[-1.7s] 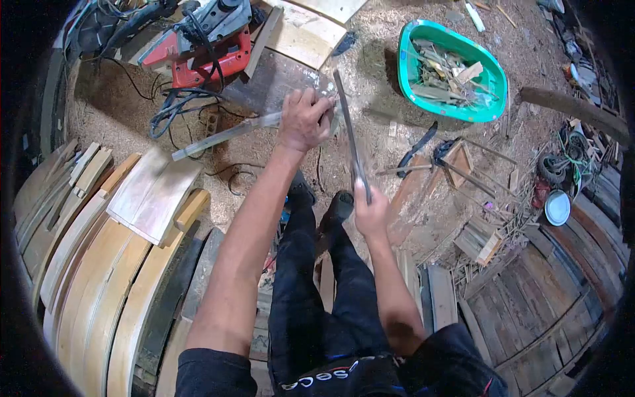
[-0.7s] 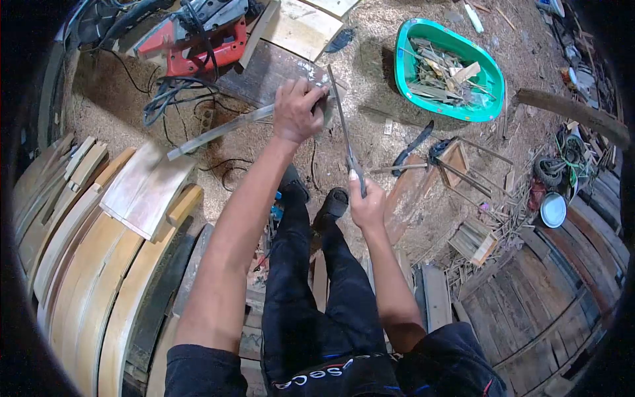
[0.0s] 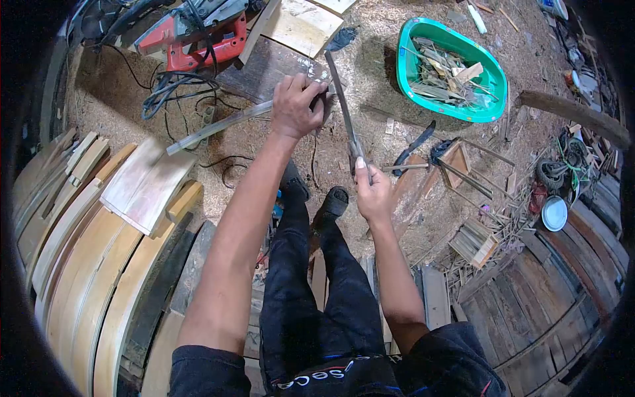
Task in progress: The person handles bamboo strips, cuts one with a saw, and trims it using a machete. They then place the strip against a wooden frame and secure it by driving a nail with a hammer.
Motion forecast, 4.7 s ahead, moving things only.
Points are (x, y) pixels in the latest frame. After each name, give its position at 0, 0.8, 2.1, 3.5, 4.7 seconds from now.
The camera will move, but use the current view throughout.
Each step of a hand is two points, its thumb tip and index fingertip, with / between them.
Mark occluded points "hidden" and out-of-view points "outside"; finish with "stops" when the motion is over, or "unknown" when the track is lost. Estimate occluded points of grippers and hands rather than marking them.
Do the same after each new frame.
hand saw: (349, 127) (340, 99) (343, 111) (341, 102) (340, 99)
right hand: (359, 163)/(358, 184) (352, 132)/(354, 157) (351, 154)/(350, 171) (354, 133)/(356, 160) (349, 135)/(349, 161)

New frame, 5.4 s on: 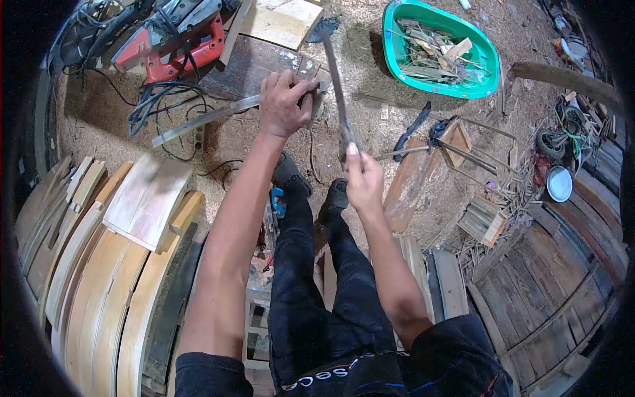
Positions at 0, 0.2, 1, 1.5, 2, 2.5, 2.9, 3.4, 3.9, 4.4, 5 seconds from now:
hand saw: (340, 107) (331, 96) (446, 78) hidden hidden hidden hidden hidden hidden outside hidden
loose bamboo strip: (235, 107) (235, 108) (320, 135) outside hidden hidden hidden hidden hidden hidden hidden
left hand: (311, 93)/(314, 86) (312, 93)/(313, 87) (351, 138)/(341, 127) (528, 382)/(534, 381) unknown
right hand: (351, 149)/(348, 169) (341, 137)/(340, 160) (395, 150)/(404, 153) unknown

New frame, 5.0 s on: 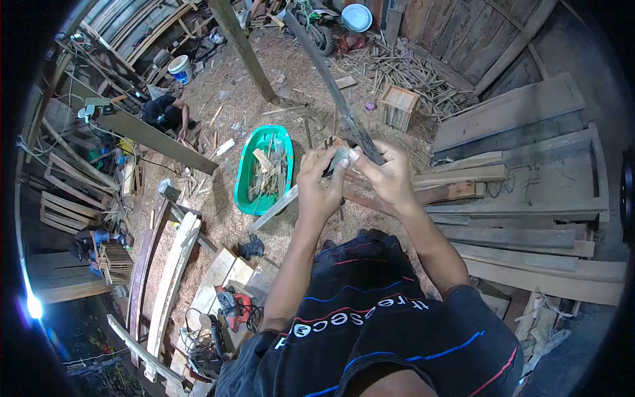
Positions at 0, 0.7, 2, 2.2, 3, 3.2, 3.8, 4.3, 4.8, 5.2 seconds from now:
hand saw: (335, 94) (359, 137) (357, 190) stops
loose bamboo strip: (295, 193) (330, 193) (327, 192) (325, 195) (323, 175) (317, 189) hidden hidden (338, 182) (341, 181)
black-handled machete: (320, 192) (320, 192) (320, 192) (322, 191) (342, 191) (340, 185) (337, 185) (336, 187) (348, 167) (334, 188)
left hand: (342, 165)/(338, 147) (361, 176)/(360, 166) (330, 191)/(328, 189) (328, 193)/(327, 190) (326, 174)/(325, 171) (331, 173)/(331, 172) (339, 181)/(341, 179) (342, 184)/(344, 181) (339, 184)/(341, 185) (341, 186)/(343, 180)
right hand: (354, 153)/(352, 151) (368, 162)/(369, 167) (346, 197)/(344, 196) (335, 202)/(333, 200) (361, 188)/(369, 186) (361, 180)/(365, 180) (353, 181)/(355, 179) (348, 185)/(352, 181) (365, 166)/(368, 167) (348, 186)/(352, 183)

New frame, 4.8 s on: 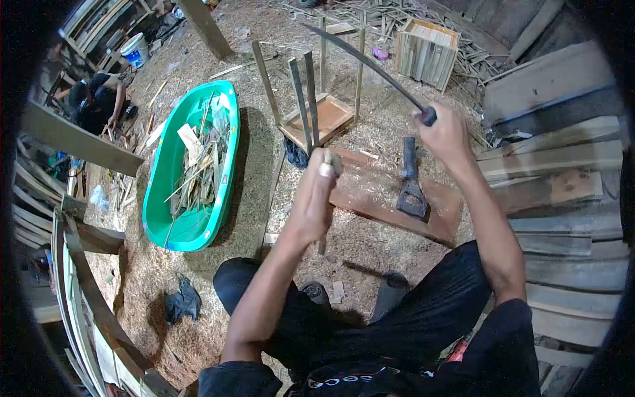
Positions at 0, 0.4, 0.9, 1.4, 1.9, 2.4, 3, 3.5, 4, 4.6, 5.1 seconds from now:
loose bamboo strip: (330, 163) (341, 162) (343, 169) (338, 167) (331, 164) (333, 175) (335, 188) (340, 175) (340, 180) (328, 160) (348, 163)
black-handled machete: (382, 73) (301, 185) (303, 198) (322, 180) (337, 104) (308, 197) (340, 136) (302, 206) (312, 217) (316, 101) (315, 190)
left hand: (336, 169)/(342, 175) (343, 179)/(351, 157) (349, 187)/(356, 173) (329, 173)/(336, 170) (334, 170)/(340, 171) (350, 178)/(347, 170) (346, 205)/(343, 195) (347, 182)/(343, 179) (347, 196)/(340, 187) (328, 164)/(342, 163) (355, 179)/(354, 158)
right hand: (414, 118)/(422, 121) (370, 178)/(387, 167) (376, 180)/(381, 170) (389, 163)/(396, 154) (391, 139)/(413, 141) (360, 184)/(373, 159) (392, 141)/(399, 136) (368, 181)/(379, 168) (372, 176)/(383, 166) (382, 151)/(390, 154) (370, 171)/(386, 163)

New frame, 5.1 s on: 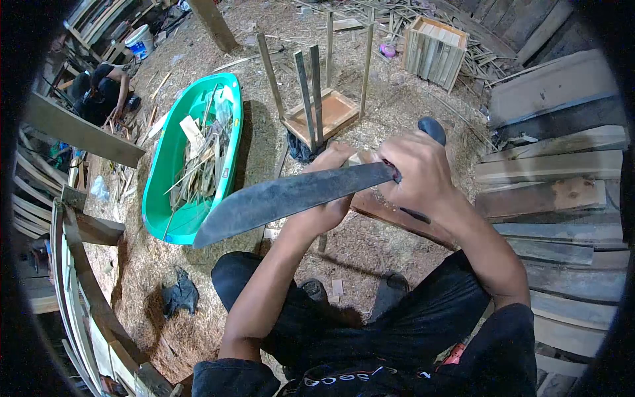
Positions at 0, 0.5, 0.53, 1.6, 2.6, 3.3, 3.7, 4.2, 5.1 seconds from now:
loose bamboo strip: (352, 161) (293, 203) (293, 204) (333, 199) (285, 238) (354, 165) (380, 140) (405, 129) (440, 171)
black-handled machete: (317, 189) (326, 164) (341, 127) (360, 110) (296, 238) stops
wooden frame with upright slats: (319, 101) (319, 101) (319, 101) (319, 101) (319, 101) (319, 105) (319, 99) (329, 91) (351, 152)
left hand: (359, 178)/(359, 155) (355, 184)/(356, 169) (354, 183)/(354, 170) (319, 140)/(319, 131) (246, 183)/(251, 182) (311, 147)/(293, 137) (320, 118)/(317, 116) (321, 65)/(321, 69) (315, 127)/(312, 128)
right hand: (375, 170)/(392, 162) (387, 143)/(399, 136) (399, 133)/(408, 128) (370, 155)/(379, 158) (292, 198)/(297, 207) (355, 170)/(354, 175) (379, 140)/(377, 148) (401, 123)/(396, 129) (426, 175)/(437, 179)

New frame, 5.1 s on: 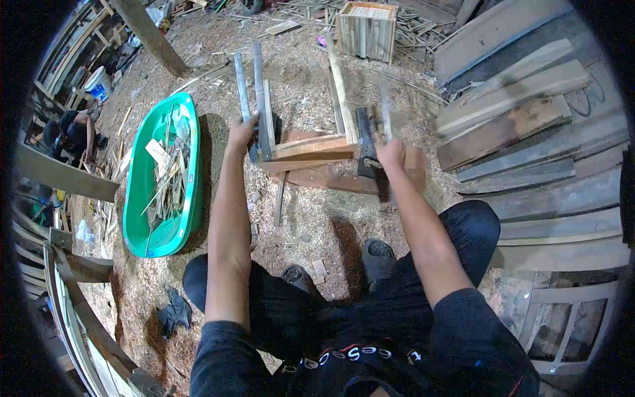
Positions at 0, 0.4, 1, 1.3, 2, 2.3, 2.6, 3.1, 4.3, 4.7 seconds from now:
hand saw: (366, 144) (372, 145) (376, 120) stops
loose bamboo strip: (388, 129) (385, 153) (428, 129) (415, 92) (335, 98) (339, 103) (340, 102) (339, 108) (330, 111) (329, 110)
wooden frame with upright slats: (301, 134) (301, 134) (336, 123) (352, 141) (350, 148) (349, 146) (347, 143) (347, 151) (349, 157) (349, 157)
left hand: (259, 114)/(257, 118) (261, 128)/(261, 130) (287, 103)/(289, 106) (296, 121)/(305, 125) (312, 149)/(310, 148) (314, 143)/(310, 141) (312, 144)/(310, 145) (313, 141)/(316, 143) (287, 107)/(316, 119) (288, 106)/(316, 119)
right hand: (376, 136)/(388, 138) (375, 171)/(388, 171) (429, 116)/(435, 121) (418, 75)/(412, 74) (338, 93)/(329, 90) (339, 97)/(333, 102) (343, 99)/(337, 98) (338, 109)/(329, 108) (328, 109)/(324, 113) (328, 108)/(325, 111)

